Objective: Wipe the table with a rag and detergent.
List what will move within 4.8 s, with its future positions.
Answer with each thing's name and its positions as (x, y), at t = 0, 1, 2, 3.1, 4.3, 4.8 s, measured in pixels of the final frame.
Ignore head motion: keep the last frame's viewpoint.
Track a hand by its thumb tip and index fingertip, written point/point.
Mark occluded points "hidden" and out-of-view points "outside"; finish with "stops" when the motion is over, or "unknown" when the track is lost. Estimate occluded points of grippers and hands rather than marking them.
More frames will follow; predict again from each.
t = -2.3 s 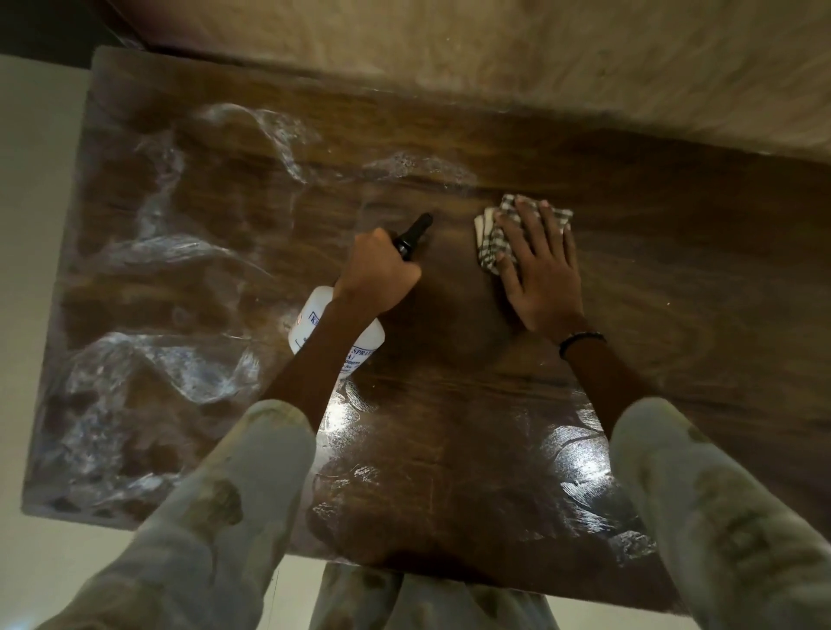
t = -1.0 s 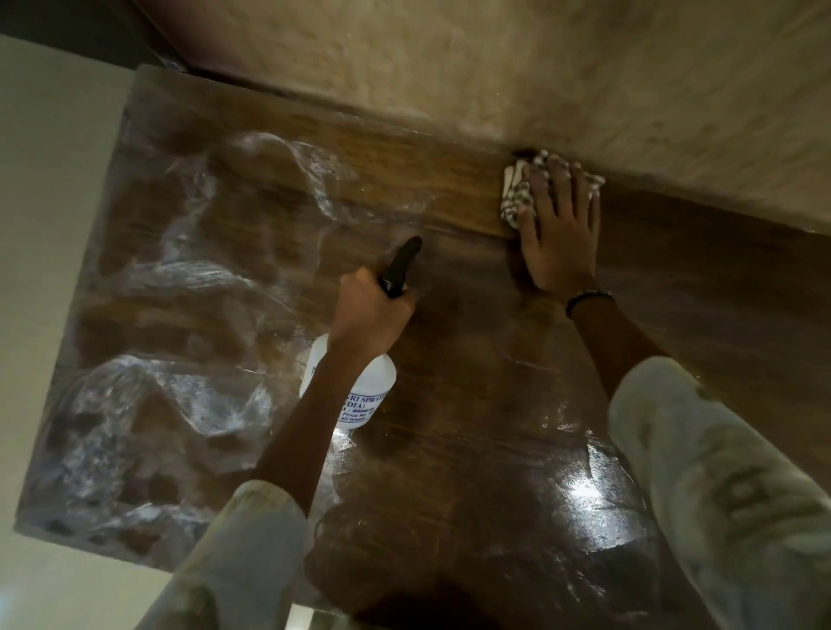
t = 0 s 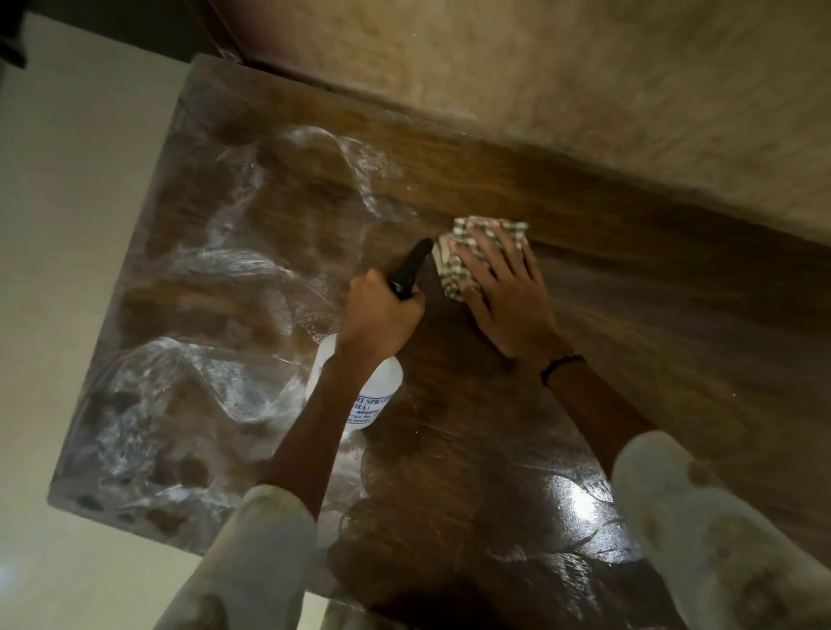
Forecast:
white spray bottle with black nozzle: (362, 365) (308, 348) (308, 328) (222, 279) (154, 238) (125, 244)
folded checkered rag: (480, 257) (400, 220) (435, 251) (356, 148) (323, 181) (242, 105)
left hand: (415, 282)/(402, 288) (351, 267)/(349, 272) (347, 249)/(340, 248) (263, 203)/(263, 195) (191, 163)/(189, 159) (157, 160)/(158, 164)
right hand: (467, 280)/(461, 242) (385, 246)/(381, 211) (423, 274)/(410, 239) (338, 173)/(340, 137) (308, 200)/(306, 163) (220, 130)/(228, 98)

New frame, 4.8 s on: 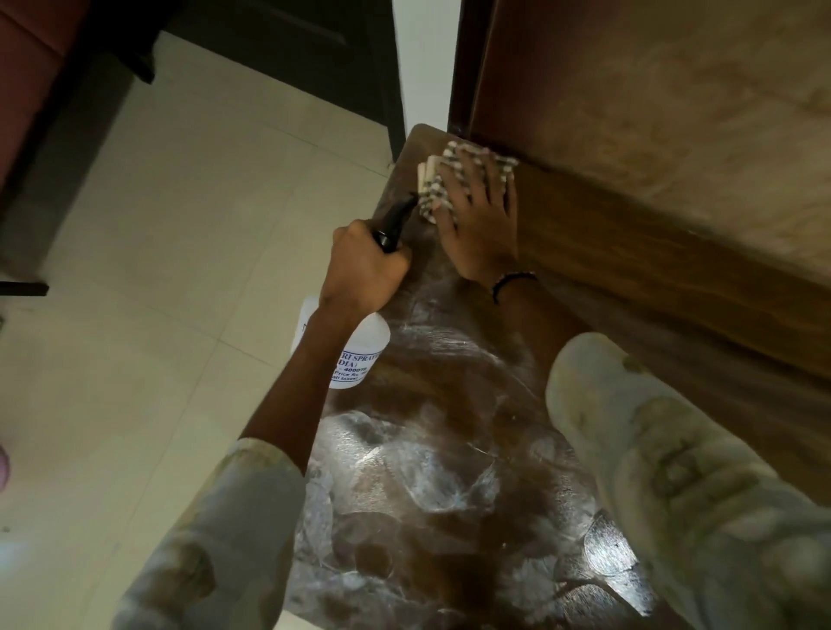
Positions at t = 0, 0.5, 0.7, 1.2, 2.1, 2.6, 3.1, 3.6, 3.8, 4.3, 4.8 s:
white spray bottle with black nozzle: (351, 325) (343, 326) (342, 325) (336, 331) (321, 409) (302, 417) (304, 422) (329, 434) (367, 456) (424, 484) (418, 507)
folded checkered rag: (465, 183) (451, 167) (430, 184) (419, 199) (486, 238) (417, 284) (407, 315) (443, 309) (530, 279) (619, 332) (497, 376)
left hand: (403, 245)/(390, 243) (391, 240)/(384, 248) (392, 239)/(384, 248) (376, 241)/(371, 256) (375, 342)/(363, 338) (345, 334)/(339, 341) (350, 338)/(343, 349) (402, 367)/(379, 349) (437, 396)/(422, 381) (498, 428)/(476, 407) (471, 434)/(470, 429)
right hand: (442, 207)/(445, 172) (423, 188)/(432, 154) (418, 207)/(412, 168) (414, 220)/(402, 190) (465, 258)/(468, 218) (407, 307)/(395, 272) (405, 337)/(392, 303) (436, 333)/(424, 301) (516, 300)/(511, 259) (595, 348)/(598, 306) (493, 411)/(479, 377)

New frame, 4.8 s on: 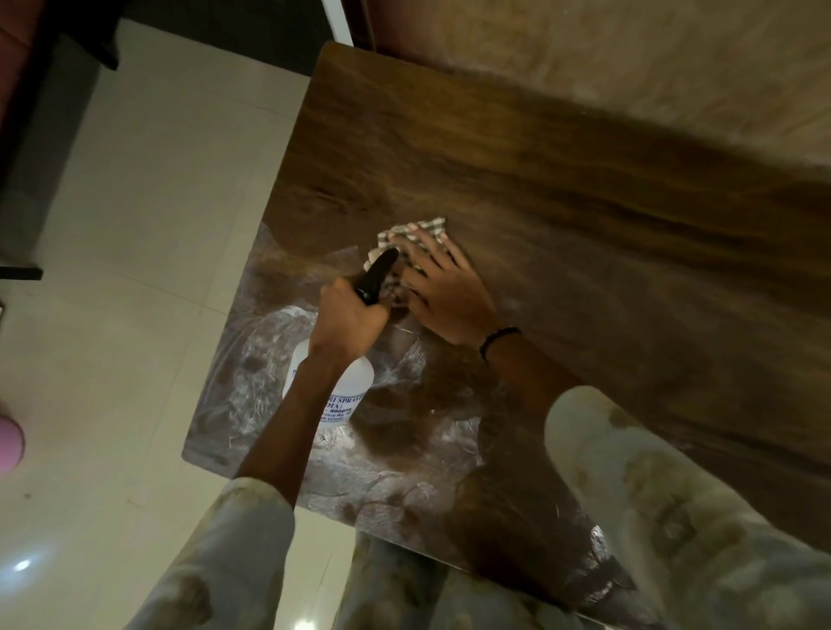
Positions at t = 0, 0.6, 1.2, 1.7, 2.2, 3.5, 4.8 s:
white spray bottle with black nozzle: (336, 365) (336, 381) (333, 393) (364, 459) (357, 480) (367, 567) (310, 619)
folded checkered rag: (409, 258) (445, 286) (503, 307) (532, 285) (454, 322) (503, 371) (454, 459)
left hand: (379, 300)/(381, 299) (386, 315)/(383, 315) (390, 329)/(391, 330) (438, 417)/(431, 408) (417, 422)/(411, 418) (418, 504)/(416, 483) (370, 553)/(370, 545)
right hand: (406, 287)/(397, 265) (438, 309)/(428, 277) (495, 328)/(485, 291) (517, 306)/(513, 268) (442, 346)/(432, 314) (494, 393)/(481, 358) (444, 484)/(438, 443)

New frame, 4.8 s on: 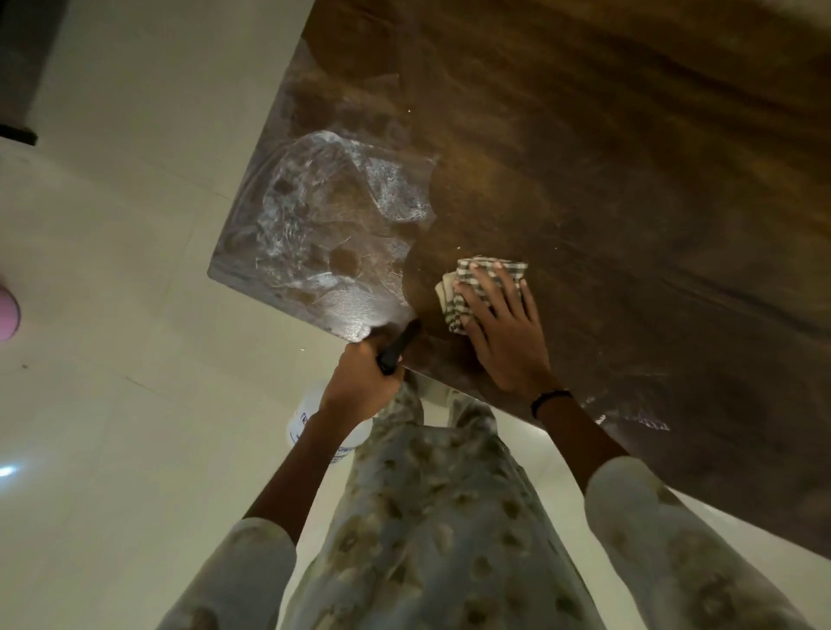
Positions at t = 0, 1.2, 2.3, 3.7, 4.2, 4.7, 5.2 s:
white spray bottle with black nozzle: (338, 410) (291, 412) (271, 401) (214, 374) (190, 367) (192, 354) (293, 310)
folded checkered rag: (480, 294) (456, 340) (372, 286) (326, 250) (282, 270) (274, 274) (442, 253)
left hand: (396, 362)/(395, 359) (337, 353)/(337, 356) (307, 340)/(302, 352) (236, 309)/(230, 319) (207, 290)/(204, 306) (215, 280)/(208, 296) (348, 253)/(345, 258)
right hand: (469, 314)/(465, 281) (455, 364)/(438, 331) (360, 307)/(353, 273) (320, 273)/(310, 243) (288, 293)/(264, 271) (277, 300)/(255, 278) (432, 275)/(426, 240)

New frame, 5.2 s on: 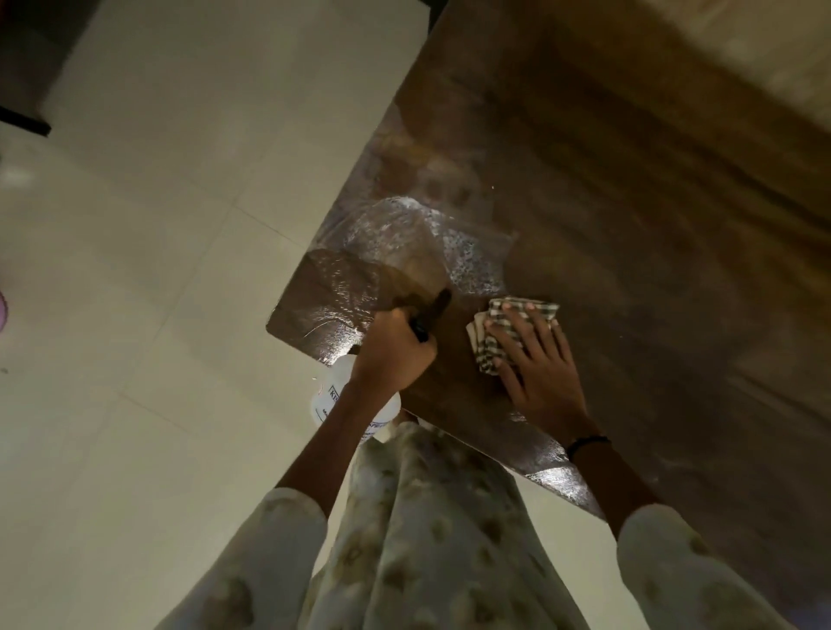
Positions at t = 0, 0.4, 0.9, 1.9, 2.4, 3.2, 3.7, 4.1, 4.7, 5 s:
white spray bottle with black nozzle: (365, 386) (393, 378) (391, 351) (359, 359) (323, 342) (276, 331) (274, 314) (356, 272) (339, 253) (302, 244)
folded checkered rag: (512, 335) (513, 332) (492, 260) (494, 301) (418, 239) (393, 256) (371, 248) (505, 233) (492, 161) (405, 130)
left hand: (427, 333)/(422, 336) (455, 329)/(451, 332) (444, 297)/(443, 306) (402, 296)/(397, 306) (366, 277)/(366, 281) (320, 265)/(318, 270) (325, 254)/(316, 260) (429, 217)/(416, 213) (398, 189)/(390, 192) (353, 183)/(348, 194)
right hand: (500, 356)/(495, 319) (505, 353)/(498, 318) (482, 281)/(473, 247) (486, 325)/(471, 291) (403, 258)/(395, 224) (392, 280)/(371, 251) (369, 273)/(353, 246) (494, 254)/(491, 219) (476, 179)/(476, 146) (388, 150)/(385, 121)

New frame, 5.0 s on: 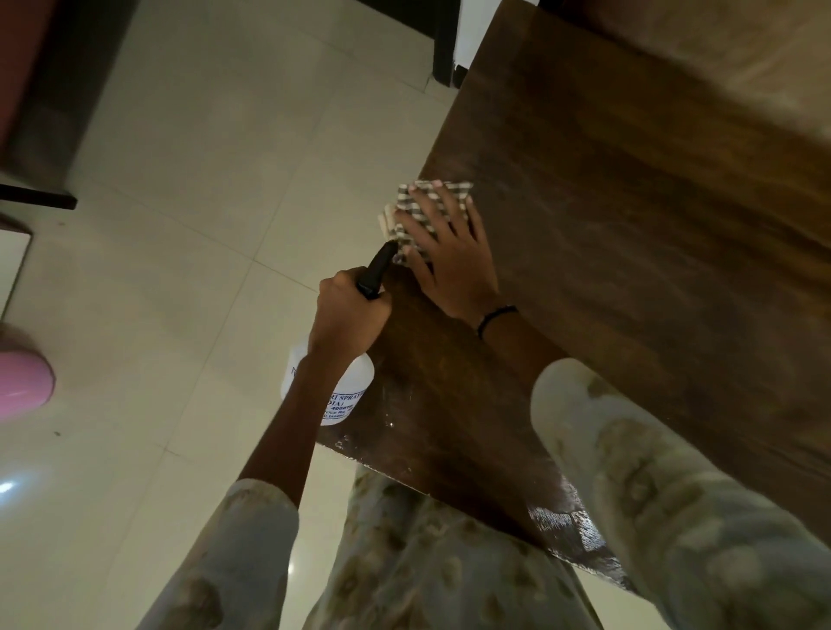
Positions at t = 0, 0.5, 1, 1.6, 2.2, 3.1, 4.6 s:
white spray bottle with black nozzle: (334, 362) (324, 370) (283, 427) (315, 503) (277, 549) (327, 491) (342, 483)
folded checkered rag: (426, 222) (512, 227) (368, 339) (491, 406) (352, 451) (431, 500) (429, 498)
left hand: (379, 291)/(375, 305) (371, 294)/(368, 307) (330, 354)/(324, 370) (347, 408)/(344, 419) (311, 455)/(310, 468) (357, 432)/(359, 410) (374, 571)/(362, 537)
right hand: (410, 245)/(404, 212) (497, 247)/(497, 211) (350, 362)/(345, 325) (468, 402)/(469, 361) (339, 453)/(335, 414) (427, 492)/(417, 453) (525, 550)/(527, 503)

